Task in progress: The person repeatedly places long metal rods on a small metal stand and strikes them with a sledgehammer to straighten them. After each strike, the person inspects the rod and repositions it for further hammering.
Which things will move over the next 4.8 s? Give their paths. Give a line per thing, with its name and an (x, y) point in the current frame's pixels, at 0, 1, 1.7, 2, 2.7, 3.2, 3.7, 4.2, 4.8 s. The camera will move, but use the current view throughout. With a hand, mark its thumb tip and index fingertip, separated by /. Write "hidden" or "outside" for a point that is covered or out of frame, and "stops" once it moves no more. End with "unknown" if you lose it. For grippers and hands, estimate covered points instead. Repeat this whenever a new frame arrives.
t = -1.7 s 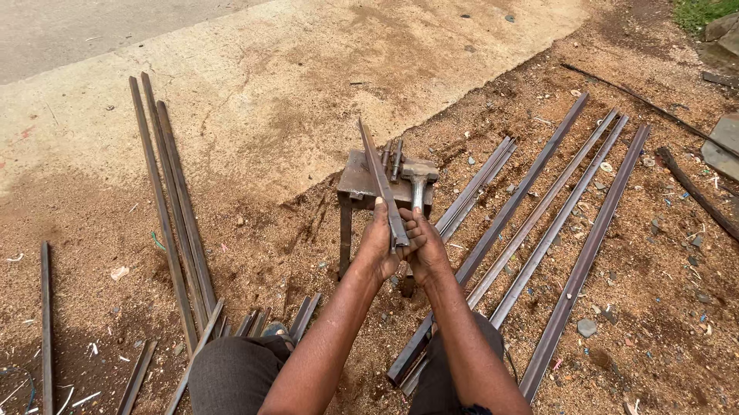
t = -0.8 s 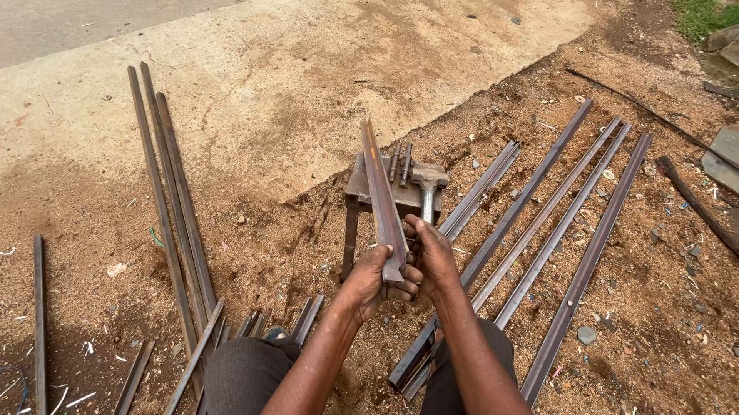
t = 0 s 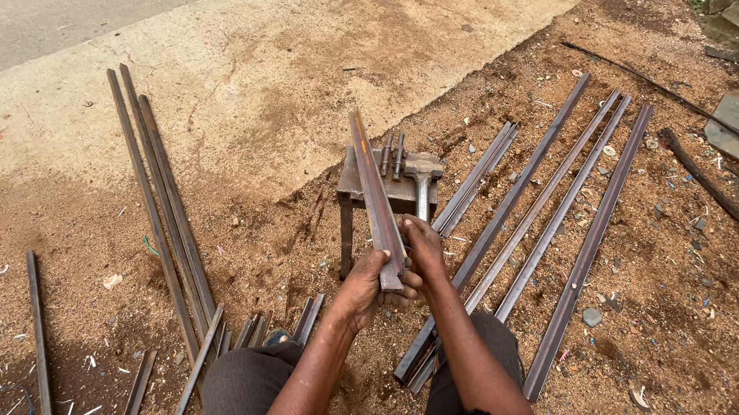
rusty angle iron bar: (374, 196) (365, 181) (375, 181) (372, 170) (360, 182) (364, 206) (361, 213) (366, 226) (367, 238)
metal-handled sledgehammer: (421, 198) (424, 200) (554, 78) (382, 158) (374, 110) (560, 31) (409, 130) outside (518, 57)
left hand: (381, 248)/(405, 263) (370, 226)/(367, 224) (370, 219)/(365, 218) (364, 215)/(360, 215) (360, 241)/(354, 237) (363, 257)/(352, 251) (359, 268)/(357, 269) (359, 284)/(354, 281) (360, 297)/(356, 293)
right hand: (408, 223)/(404, 219) (416, 229)/(411, 233) (485, 88)/(502, 86) (387, 192)/(402, 184) (381, 155)/(395, 136) (556, 25)/(543, 47) (409, 175)/(421, 160) (465, 69)/(500, 49) (455, 107)/(494, 69)

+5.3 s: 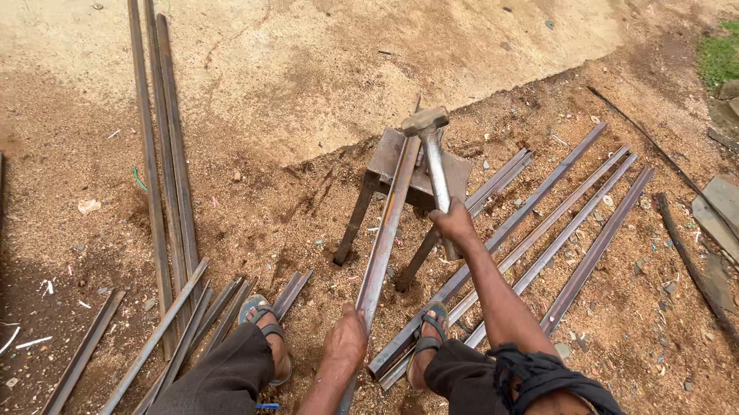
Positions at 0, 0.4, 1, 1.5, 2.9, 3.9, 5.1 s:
rusty angle iron bar: (380, 254) (389, 245) (393, 236) (398, 191) (427, 212) (382, 223) (376, 227)
metal-handled sledgehammer: (438, 175) (735, 155) (453, 189) (658, 79) (466, 247) (709, 272) (627, 90)
left hand: (359, 313)/(366, 331) (376, 299)/(370, 317) (372, 277)/(367, 275) (376, 257)/(374, 255) (432, 253)/(434, 262) (364, 260)/(356, 255) (351, 300)/(345, 297)
right hand: (433, 223)/(444, 206) (649, 165)/(691, 159) (440, 236)/(456, 219) (657, 69)/(719, 53) (416, 267)/(418, 272) (592, 294)/(605, 280) (499, 119)/(540, 105)

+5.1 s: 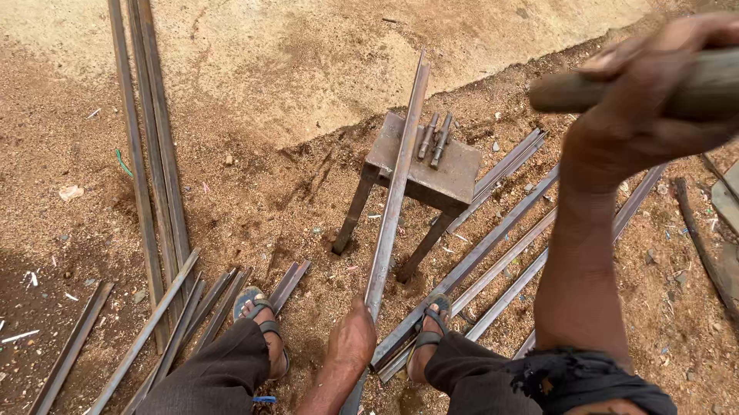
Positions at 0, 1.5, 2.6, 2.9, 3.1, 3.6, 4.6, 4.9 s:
rusty angle iron bar: (388, 231) (438, 243) (464, 249) (480, 242) (482, 242) (488, 241) (438, 236) (446, 244)
metal-handled sledgehammer: (704, 83) (440, 230) (457, 223) stops
left hand: (362, 310)/(356, 305) (443, 286)/(443, 284) (464, 264)/(471, 282) (481, 256)/(498, 272) (480, 255)/(499, 278) (487, 254)/(506, 273) (475, 267)/(468, 272) (452, 287)/(436, 275)
right hand: (525, 115)/(577, 95) (413, 254)/(409, 261) (442, 237)/(447, 227) (496, 296)/(500, 287) (493, 303)/(501, 300) (499, 300)/(501, 293) (442, 235)/(430, 231) (464, 241)/(431, 232)

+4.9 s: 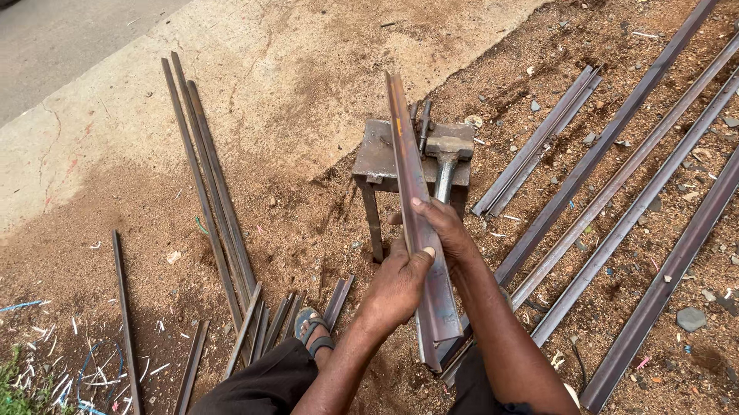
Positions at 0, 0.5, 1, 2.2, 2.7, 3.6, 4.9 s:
rusty angle iron bar: (415, 207) (406, 198) (402, 193) (403, 199) (405, 208) (391, 203) (330, 220)
metal-handled sledgehammer: (443, 182) (443, 182) (443, 182) (443, 182) (443, 182) (443, 182) (453, 205)
left hand: (417, 249)/(412, 241) (399, 231)/(439, 242) (405, 224)/(433, 227) (418, 258)/(412, 231) (404, 259)/(425, 253) (376, 285)/(398, 285) (335, 208)/(328, 216)
right hand: (430, 199)/(409, 198) (438, 221)/(386, 188) (450, 203)/(382, 188) (416, 201)/(398, 181) (424, 184)/(394, 174) (398, 211)/(394, 202) (438, 209)/(447, 213)

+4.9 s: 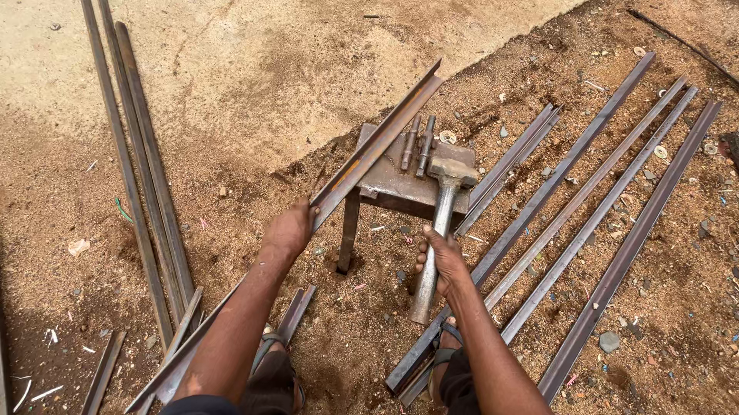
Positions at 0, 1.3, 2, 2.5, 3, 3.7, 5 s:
rusty angle iron bar: (306, 221) (290, 237) (287, 260) (287, 283) (337, 194) (383, 188) (377, 186)
metal-handled sledgehammer: (440, 225) (537, 11) outside (430, 161) (430, 229) (439, 223) (450, 232)
left hand: (314, 210)/(303, 217) (283, 242)/(279, 240) (283, 264)/(279, 266) (278, 269)/(271, 273) (341, 184)/(336, 191) (392, 225)/(402, 232) (361, 273)/(361, 275)
right hand: (426, 226)/(430, 230) (496, 62)/(528, 53) (524, 55)/(573, 27) (430, 192)/(445, 176) (420, 247)/(424, 246) (413, 245)/(414, 243) (431, 251)/(446, 232)

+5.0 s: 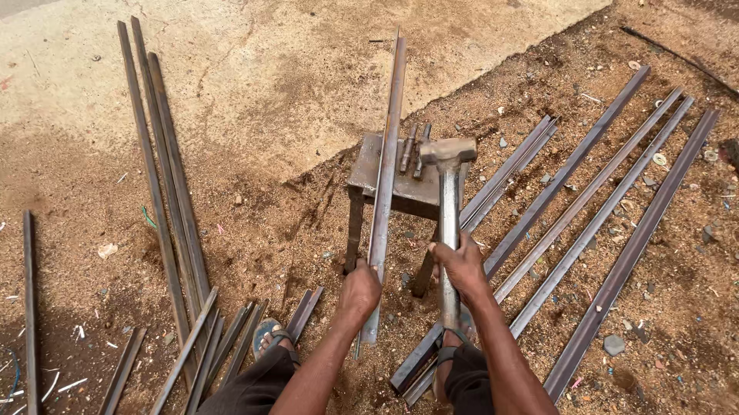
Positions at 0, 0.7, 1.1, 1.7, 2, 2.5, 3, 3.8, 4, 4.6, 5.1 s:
rusty angle iron bar: (383, 194) (388, 175) (387, 162) (386, 193) (390, 204) (391, 208) (380, 202) (331, 205) (333, 209) (327, 210) (295, 243)
metal-handled sledgehammer: (449, 219) (425, 153) (539, 34) (443, 220) (444, 231) (433, 235) (435, 235) (432, 236) (436, 234) (407, 132) (486, 16)
left hand: (369, 274)/(369, 277) (380, 214)/(372, 211) (382, 247)/(375, 244) (392, 250)/(398, 262) (395, 239)/(402, 246) (401, 238)/(412, 247) (370, 289)/(363, 286) (299, 238)/(294, 233) (327, 211)/(319, 212) (330, 215)/(329, 209) (290, 240)/(291, 241)
right hand: (434, 248)/(448, 232) (413, 189)/(427, 174) (451, 70)/(480, 52) (434, 256)/(456, 240) (425, 261)/(426, 262) (414, 261)/(417, 261) (418, 256)/(424, 255) (418, 256)/(424, 251) (419, 254)/(430, 244) (414, 183)/(425, 166) (421, 90)/(449, 69)

